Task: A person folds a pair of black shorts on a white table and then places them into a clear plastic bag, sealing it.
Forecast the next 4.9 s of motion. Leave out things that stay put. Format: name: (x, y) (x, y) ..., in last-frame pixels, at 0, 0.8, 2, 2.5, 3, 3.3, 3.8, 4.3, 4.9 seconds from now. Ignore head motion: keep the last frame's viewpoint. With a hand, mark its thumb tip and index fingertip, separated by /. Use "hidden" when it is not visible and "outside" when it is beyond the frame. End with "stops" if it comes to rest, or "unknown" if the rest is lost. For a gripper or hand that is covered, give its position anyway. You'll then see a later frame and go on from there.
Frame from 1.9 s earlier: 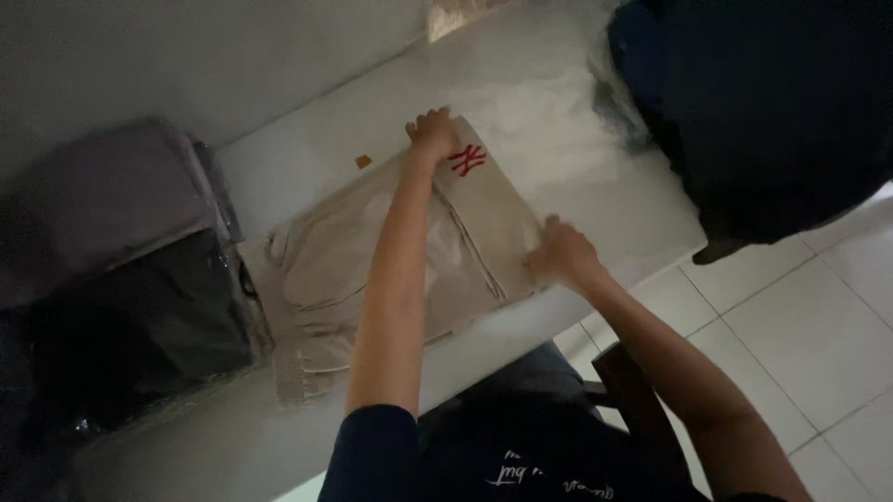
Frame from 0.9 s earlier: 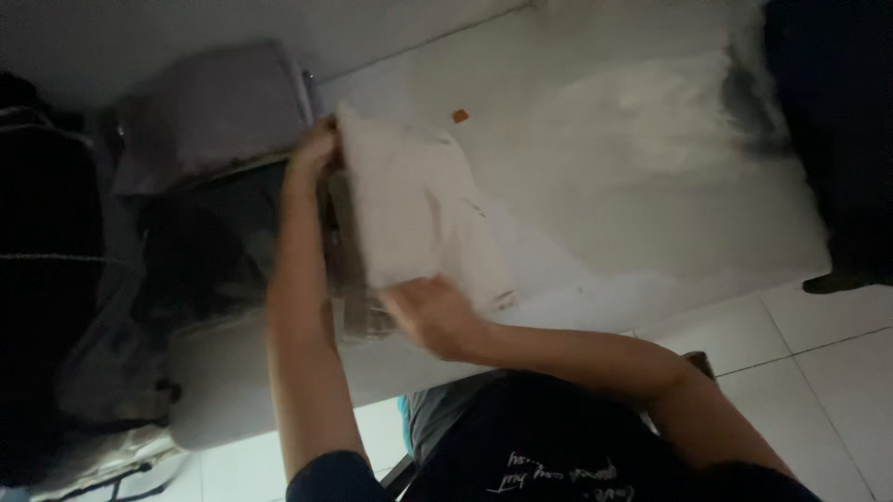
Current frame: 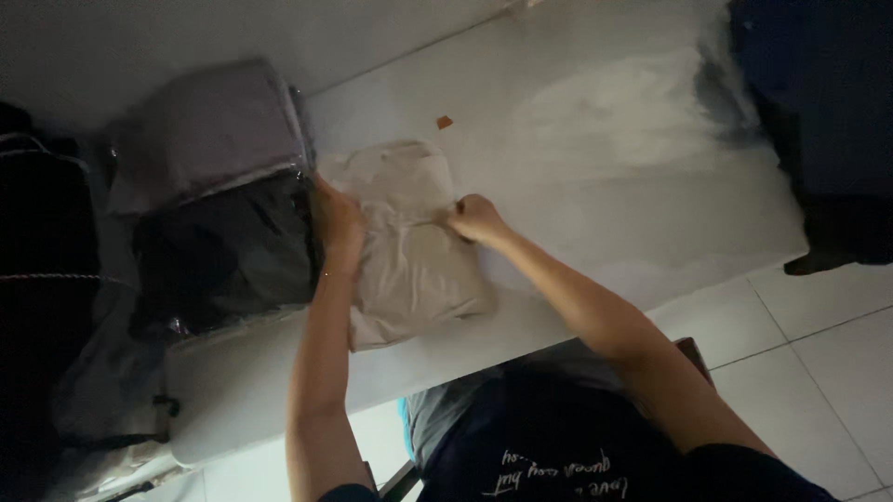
beige shorts: (407, 244) (459, 246) (461, 240) (462, 247) (461, 241) (460, 240) (465, 244) (465, 246) (457, 250)
left hand: (350, 207)/(316, 181) (443, 230)/(418, 199) (491, 246)/(471, 205) (490, 248)/(471, 209) (490, 248)/(471, 207) (492, 246)/(471, 208) (482, 241)/(464, 206) (457, 217)/(428, 187) (499, 128)/(481, 132)
right hand: (439, 222)/(458, 220) (513, 135)/(505, 128) (501, 137)/(500, 136) (499, 135)/(494, 128) (495, 120)/(493, 119) (483, 122)/(484, 121) (488, 101)/(497, 101) (495, 105)/(503, 103) (445, 247)/(456, 210)

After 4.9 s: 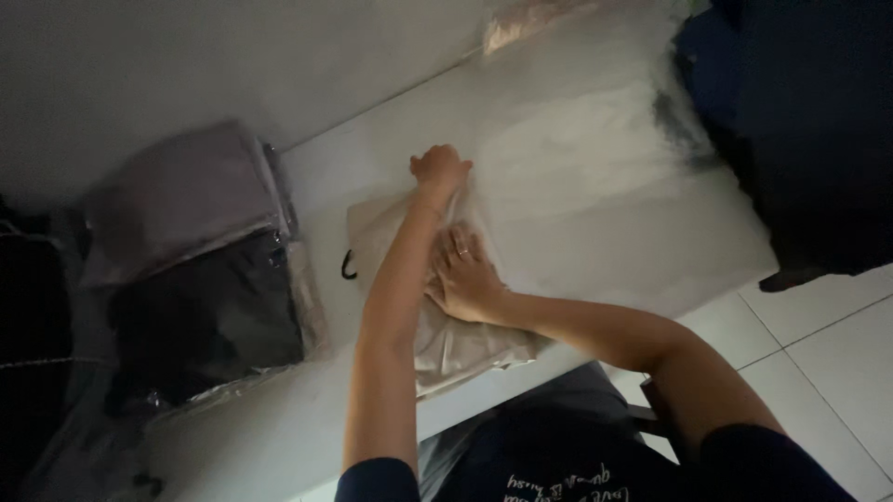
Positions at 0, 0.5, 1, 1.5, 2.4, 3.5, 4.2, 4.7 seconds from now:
left hand: (469, 163)/(453, 167) (467, 177)/(447, 176) (459, 177)/(449, 186) (405, 166)/(400, 169) (354, 204)/(353, 209) (347, 206)/(351, 211) (455, 161)/(455, 161) (442, 164)/(441, 169)
right hand: (424, 287)/(432, 248) (424, 290)/(431, 245) (425, 290)/(430, 246) (456, 229)/(457, 219) (441, 168)/(452, 164) (456, 157)/(456, 154) (461, 176)/(474, 164) (465, 177)/(472, 166)

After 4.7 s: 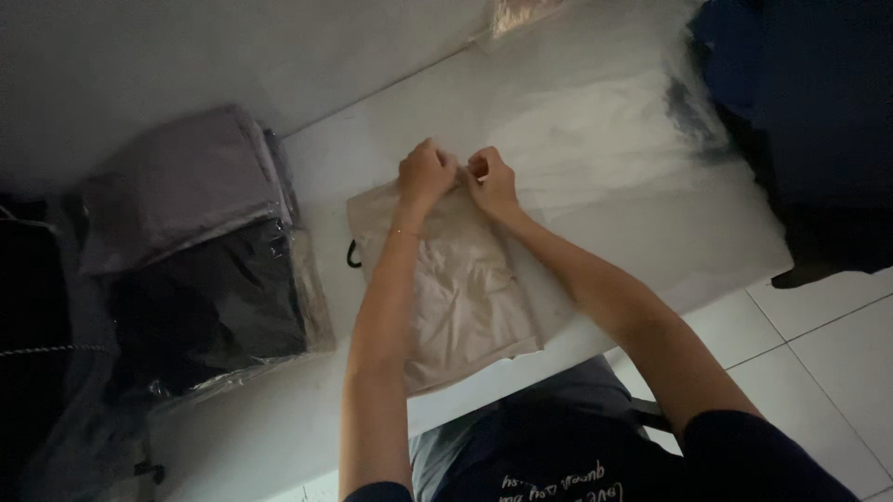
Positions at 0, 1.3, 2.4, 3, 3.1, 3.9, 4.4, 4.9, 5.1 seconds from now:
left hand: (443, 158)/(442, 162) (548, 377)/(541, 347) (542, 360)/(542, 361) (548, 383)/(546, 381) (521, 382)/(515, 378) (427, 371)/(386, 328) (438, 275)/(409, 244) (402, 257)/(379, 242) (381, 216)/(353, 202)
right hand: (466, 170)/(474, 160) (443, 210)/(447, 184) (464, 169)/(466, 162) (465, 169)/(468, 160) (466, 173)/(472, 159) (487, 245)/(490, 221) (550, 324)/(543, 283) (542, 285)/(554, 253) (490, 250)/(514, 233)

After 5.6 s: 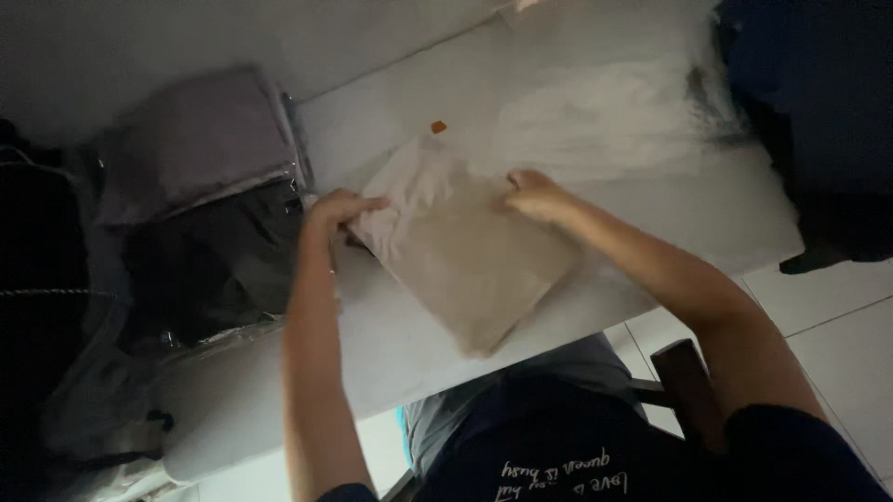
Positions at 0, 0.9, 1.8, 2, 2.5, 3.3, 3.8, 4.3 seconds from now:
left hand: (391, 199)/(363, 201) (382, 265)/(383, 252) (372, 230)/(355, 214) (367, 231)/(357, 219) (387, 339)/(381, 348) (358, 350)/(357, 334) (441, 294)/(421, 256) (571, 131)/(560, 103)
right hand: (484, 206)/(506, 183) (533, 285)/(513, 270) (515, 169)/(532, 150) (520, 179)/(528, 161) (582, 270)/(593, 260) (577, 250)/(593, 240) (475, 225)/(472, 183) (605, 105)/(629, 72)

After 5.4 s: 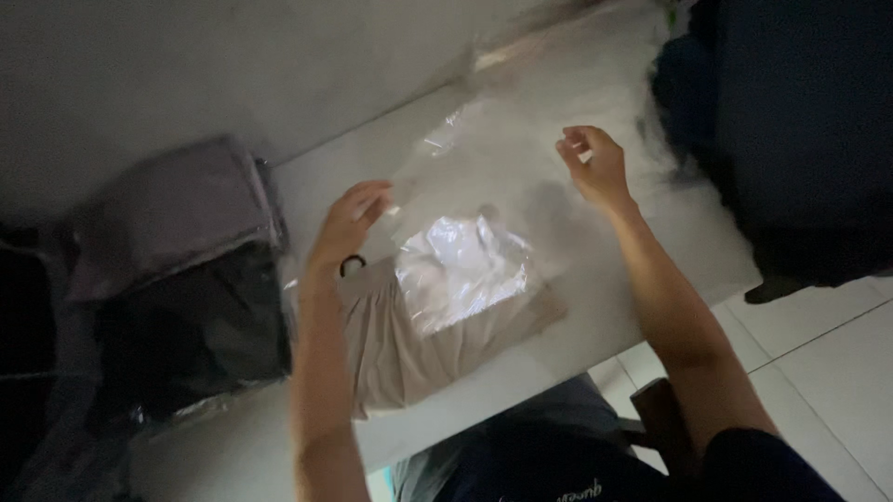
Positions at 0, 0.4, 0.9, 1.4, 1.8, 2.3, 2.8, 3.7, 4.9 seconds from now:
clear plastic bag: (474, 209) (428, 261) (423, 272) (419, 267) (413, 266) (400, 278) (410, 291) (419, 297) (335, 331)
clear plastic bag: hidden hidden hidden hidden (444, 243) (527, 152) (563, 135) hidden hidden
left hand: (386, 198)/(393, 191) (321, 260)/(335, 251) (428, 295)/(423, 272) (424, 299)/(419, 273) (427, 300)/(408, 260) (424, 304)/(406, 263) (375, 327)/(395, 289) (415, 289)/(413, 290) (359, 410)/(276, 281)
right hand: (558, 146)/(562, 137) (526, 187)/(537, 179) (517, 199)/(528, 191) (518, 220)/(528, 213) (512, 222)/(519, 219) (547, 151)/(566, 123) (599, 174)/(583, 164) (490, 249)/(519, 225) (389, 300)/(378, 292)

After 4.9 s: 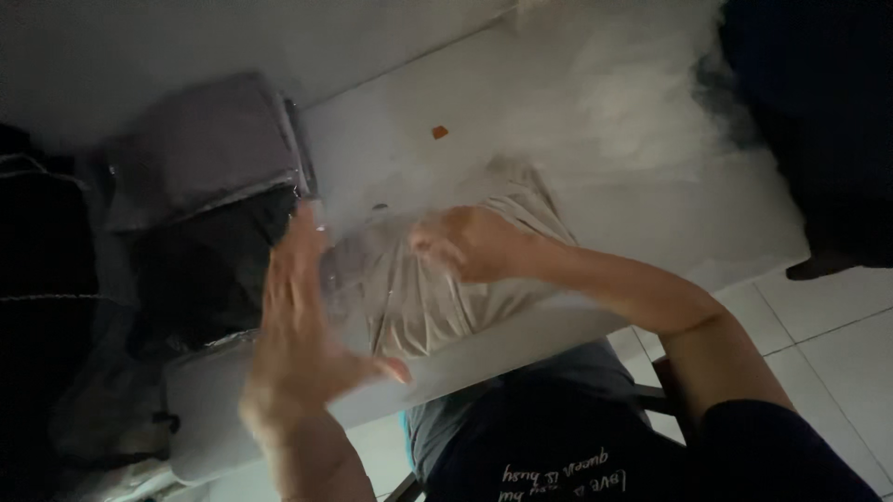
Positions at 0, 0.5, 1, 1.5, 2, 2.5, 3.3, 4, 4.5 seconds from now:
beige shorts: (460, 276) (460, 276) (460, 276) (464, 259) (459, 256) (457, 241) (507, 241) (605, 141) (528, 181)
clear plastic bag: (384, 265) (403, 216) (404, 256) (407, 255) (407, 255) (407, 255) (395, 228) (400, 244) (413, 262)
left hand: (392, 352)/(313, 218) (381, 271)/(358, 241) (358, 274)/(343, 251) (394, 338)/(370, 324) (418, 313)/(387, 295) (483, 296)/(466, 255) (345, 211)/(295, 183) (420, 258)/(414, 236) (466, 251)/(464, 252)
right hand: (420, 250)/(409, 241) (473, 155)/(437, 146) (468, 176)/(459, 177) (532, 210)/(538, 211) (514, 250)/(518, 177) (466, 274)/(471, 195) (532, 252)/(516, 185) (625, 143)/(646, 126) (548, 189)/(541, 140)

